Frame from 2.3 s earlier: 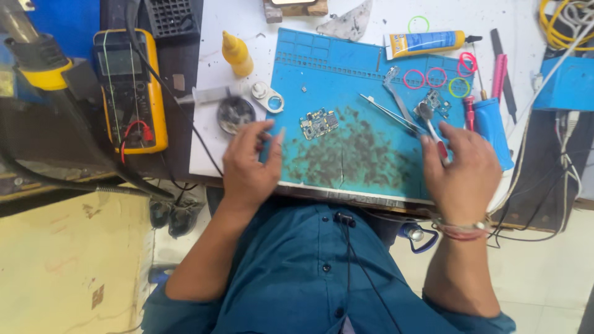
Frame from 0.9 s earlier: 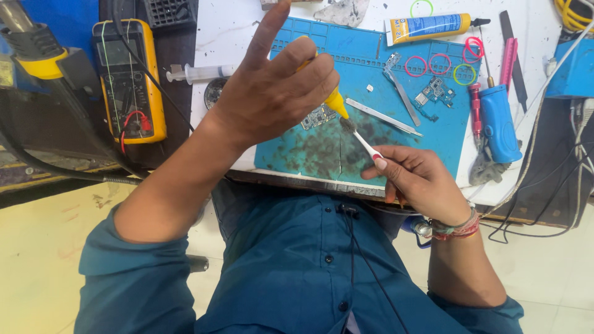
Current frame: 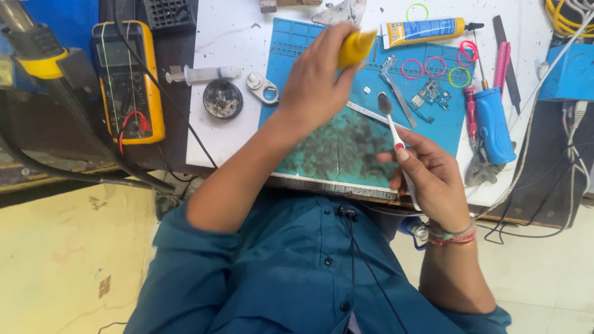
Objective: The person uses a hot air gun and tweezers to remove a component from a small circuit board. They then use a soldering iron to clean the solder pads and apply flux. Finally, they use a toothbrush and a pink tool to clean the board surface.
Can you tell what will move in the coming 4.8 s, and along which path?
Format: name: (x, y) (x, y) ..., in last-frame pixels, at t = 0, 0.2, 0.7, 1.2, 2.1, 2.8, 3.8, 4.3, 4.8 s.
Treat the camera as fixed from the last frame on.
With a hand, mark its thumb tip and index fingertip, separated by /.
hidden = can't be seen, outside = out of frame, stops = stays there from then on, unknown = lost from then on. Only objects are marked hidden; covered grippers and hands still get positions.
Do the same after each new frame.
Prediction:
yellow squeeze bottle: (355, 49) (372, 8) (360, 20) (360, 20) hidden hidden hidden hidden hidden
white and red toothbrush: (400, 149) (394, 153) (371, 140) (355, 141) (382, 117) (371, 128) (360, 131) (362, 127) (376, 124)
left hand: (357, 65)/(351, 32) (379, 17)/outside (309, 131)/(307, 103) (308, 144)/(307, 120) (303, 148)/(307, 115) (307, 149)/(304, 131) stops
right hand: (403, 153)/(394, 131) (394, 156)/(388, 135) (367, 149)/(363, 133) (351, 145)/(343, 131) (384, 126)/(375, 111) (346, 140)/(332, 129) (340, 148)/(322, 134) (340, 143)/(324, 128) (343, 134)/(329, 123)

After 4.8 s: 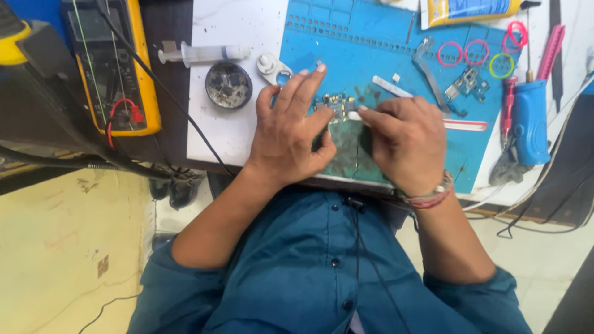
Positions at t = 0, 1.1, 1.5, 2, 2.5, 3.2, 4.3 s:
white and red toothbrush: (418, 121) (418, 126) (424, 133) (407, 133) (412, 120) (454, 96) (454, 96)
pink craft knife: (551, 52) (551, 52) (551, 52) (551, 52) (551, 52) (562, 49) (429, 113)
left hand: (326, 132)/(325, 113) (326, 134)/(326, 115) (326, 133)/(323, 112) (327, 133)/(325, 113) (327, 135)/(326, 115) (329, 134)/(334, 100) (331, 132)/(332, 111)
right hand: (370, 123)/(357, 109) (376, 124)/(364, 110) (384, 120)/(385, 110) (364, 123)/(356, 112) (374, 122)/(358, 108) (548, 66)/(569, 63) (380, 118)/(381, 103)

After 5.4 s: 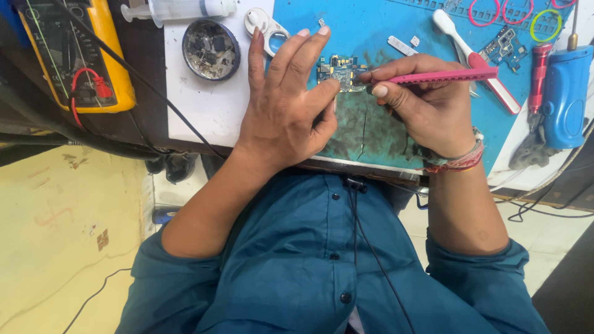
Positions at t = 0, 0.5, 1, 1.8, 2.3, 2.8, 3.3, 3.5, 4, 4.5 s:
pink craft knife: (434, 77) (429, 78) (428, 77) (430, 73) (434, 81) (420, 137) (411, 128) stops
right hand: (377, 87)/(378, 75) (374, 89)/(376, 76) (375, 88)/(378, 77) (375, 82)/(379, 76) (377, 86)/(379, 75) (383, 102)/(393, 95) (369, 100)/(377, 94) (368, 102)/(375, 95) (366, 104)/(374, 100) (367, 101)/(375, 95)

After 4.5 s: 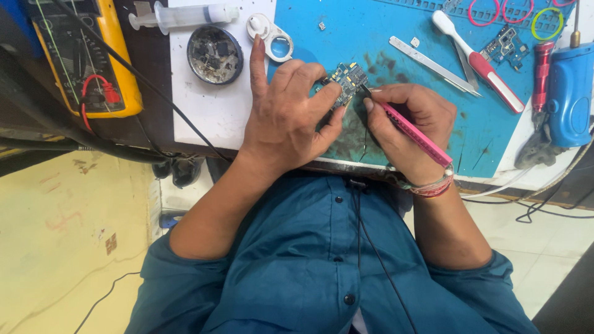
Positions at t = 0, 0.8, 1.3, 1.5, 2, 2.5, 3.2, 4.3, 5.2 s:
pink craft knife: (411, 129) (409, 131) (408, 129) (409, 130) (405, 132) (406, 132) (411, 130) (411, 132) (392, 126)
small circuit board with metal shields: (345, 83) (342, 85) (342, 84) (343, 84) (342, 84) (344, 84) (344, 85) (345, 96) (339, 96)
left hand: (337, 111)/(334, 90) (336, 112)/(334, 91) (335, 111)/(334, 91) (335, 111)/(334, 91) (335, 112)/(335, 90) (336, 112)/(333, 93) (336, 112)/(333, 93) (346, 122)/(343, 64) (342, 123)/(335, 76)
right hand: (370, 101)/(379, 95) (368, 103)/(377, 96) (368, 101)/(376, 97) (369, 103)/(376, 98) (367, 105)/(375, 101) (368, 105)/(375, 101) (371, 102)/(378, 95) (374, 100)/(383, 93) (355, 99)/(362, 94)

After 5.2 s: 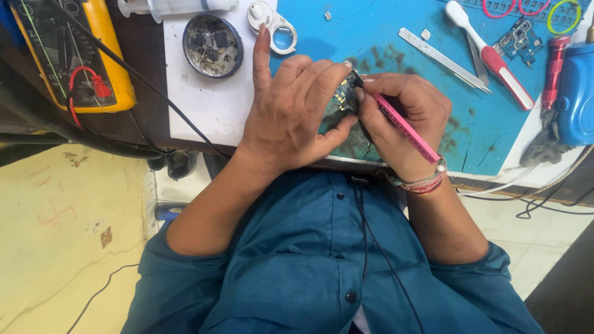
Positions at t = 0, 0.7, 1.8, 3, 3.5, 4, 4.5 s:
pink craft knife: (400, 122) (401, 124) (401, 124) (408, 121) (407, 147) (488, 166) (452, 135)
left hand: (347, 117)/(342, 68) (346, 118)/(341, 69) (346, 118)/(341, 68) (346, 117)/(339, 71) (345, 118)/(353, 97) (344, 133)/(337, 127) (337, 105)/(317, 93)
right hand: (362, 92)/(369, 87) (362, 91)/(370, 87) (363, 91)/(370, 88) (370, 86)/(376, 80) (353, 131)/(359, 122) (415, 151)/(425, 134) (435, 166)/(472, 85)

